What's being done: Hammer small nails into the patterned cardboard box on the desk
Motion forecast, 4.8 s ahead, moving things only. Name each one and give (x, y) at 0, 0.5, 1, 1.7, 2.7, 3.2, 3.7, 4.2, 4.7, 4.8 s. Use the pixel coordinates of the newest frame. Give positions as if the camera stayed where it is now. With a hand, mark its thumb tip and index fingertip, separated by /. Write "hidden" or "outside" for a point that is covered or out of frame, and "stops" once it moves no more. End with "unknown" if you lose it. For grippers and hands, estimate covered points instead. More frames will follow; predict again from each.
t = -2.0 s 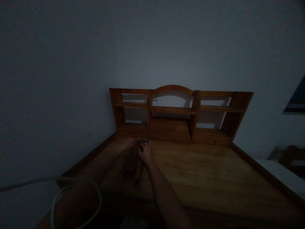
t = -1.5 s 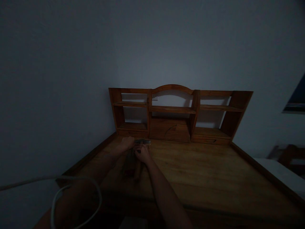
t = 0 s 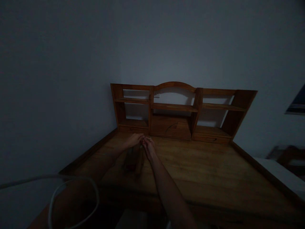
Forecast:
bunch of small nails: (143, 140) (152, 142) hidden hidden hidden hidden (149, 144) stops
left hand: (144, 137)/(143, 140) (139, 136)/(134, 140) unknown
right hand: (145, 138)/(144, 139) (151, 140)/(150, 140) (150, 145)/(149, 146) (146, 141)/(146, 139) (155, 136)/(154, 139) (150, 142)/(150, 144) (136, 143)/(132, 141) (135, 147)/(131, 145) stops

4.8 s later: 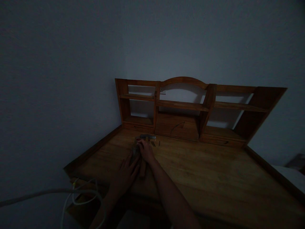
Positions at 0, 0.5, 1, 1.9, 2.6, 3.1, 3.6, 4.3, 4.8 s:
small metal nail: hidden hidden hidden hidden hidden hidden (150, 138) (135, 150) (135, 150)
left hand: (136, 170)/(142, 163) (138, 168)/(141, 157) (137, 168)/(140, 159) (136, 170)/(141, 164) (136, 168)/(141, 160) (137, 168)/(141, 157) (136, 170)/(142, 163) (136, 169)/(140, 160) (135, 170)/(141, 163)
right hand: (140, 144)/(137, 144) (142, 141)/(139, 141) (139, 147)/(136, 145) (137, 146)/(135, 146) (154, 142)/(153, 143) (155, 143)/(153, 144) (151, 140)/(148, 138) (136, 151)/(135, 150) (136, 150)/(135, 149)

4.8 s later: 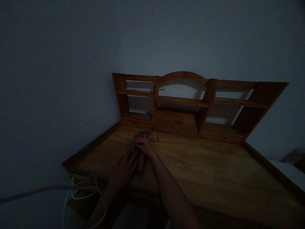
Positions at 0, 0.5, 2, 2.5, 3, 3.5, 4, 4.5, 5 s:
small metal nail: (134, 146) hidden hidden (134, 148) (131, 149) (136, 138) (133, 141) (133, 144) (134, 144)
right hand: (135, 146)/(134, 145) (147, 135)/(146, 135) (154, 139)/(153, 135) (134, 149)/(134, 145) (132, 148)/(135, 148) (138, 139)/(137, 140) (134, 140)/(135, 141) (133, 142)/(133, 144) (133, 143)/(133, 145)

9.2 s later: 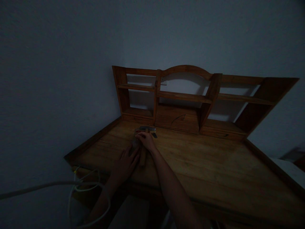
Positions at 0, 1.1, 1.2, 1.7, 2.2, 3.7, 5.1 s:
right hand: (137, 135)/(136, 137) (137, 137)/(135, 138) (137, 137)/(135, 138) (137, 137)/(135, 138) (137, 137)/(135, 137) (135, 138)/(134, 140) (132, 141)/(133, 144)

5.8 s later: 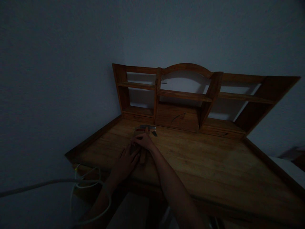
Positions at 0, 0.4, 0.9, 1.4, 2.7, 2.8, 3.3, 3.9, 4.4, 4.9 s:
right hand: (132, 139)/(132, 142) (131, 143)/(131, 144) (131, 142)/(131, 144) (130, 143)/(130, 145) (131, 141)/(131, 143) (130, 143)/(131, 145) (131, 141)/(131, 144) (133, 138)/(132, 141) (136, 133)/(133, 135) (132, 138)/(132, 141)

